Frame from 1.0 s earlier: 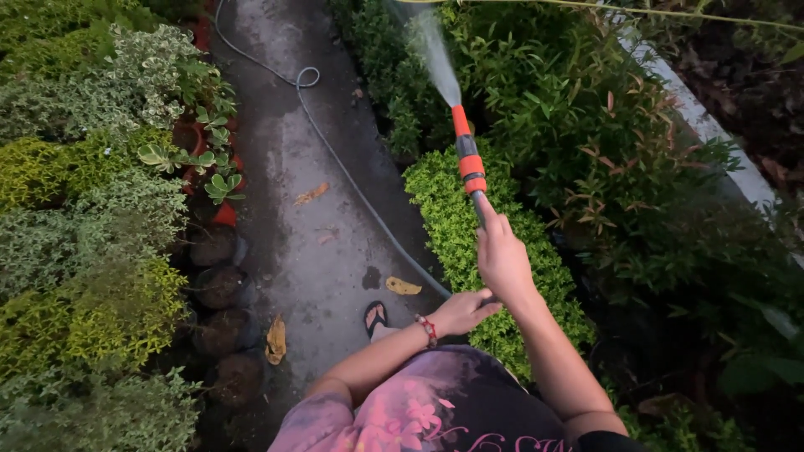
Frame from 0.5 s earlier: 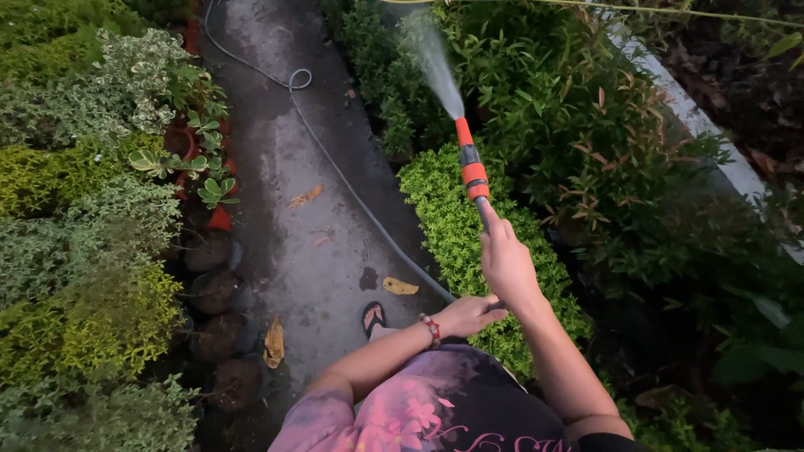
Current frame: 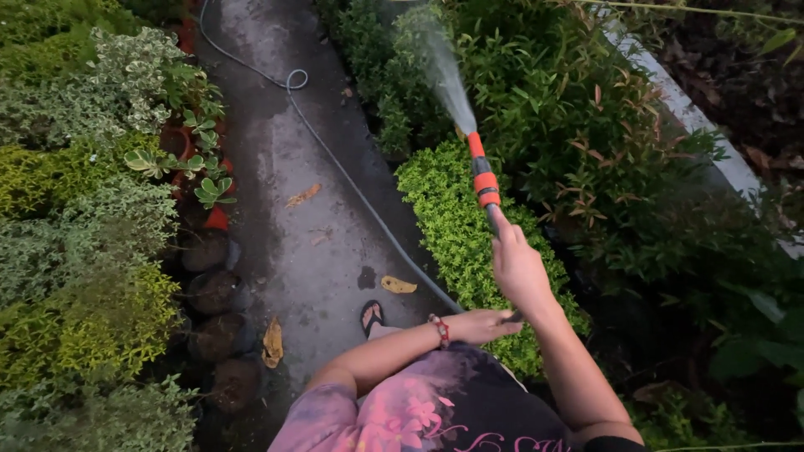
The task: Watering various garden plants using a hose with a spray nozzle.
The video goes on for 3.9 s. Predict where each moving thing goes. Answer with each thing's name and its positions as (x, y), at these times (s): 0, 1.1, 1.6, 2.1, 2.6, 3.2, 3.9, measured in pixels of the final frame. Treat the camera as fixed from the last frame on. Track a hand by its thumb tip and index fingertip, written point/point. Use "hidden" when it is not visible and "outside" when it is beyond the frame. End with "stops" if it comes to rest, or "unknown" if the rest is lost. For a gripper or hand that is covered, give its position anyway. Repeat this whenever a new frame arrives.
grey garden hose with orange spray nozzle: (485, 182) (479, 201) (490, 250) (499, 280) (524, 312) (572, 361) (604, 393)
left hand: (523, 318)/(512, 320) (492, 339)/(475, 346) (458, 389)/(441, 388) (462, 413)/(438, 411) (507, 450)/(483, 447) outside outside
right hand: (494, 243)/(493, 209) (478, 265)/(483, 230) (471, 315)/(487, 283) (476, 344)/(495, 310) (518, 381)/(526, 345) (578, 449)/(583, 406) outside/(613, 439)

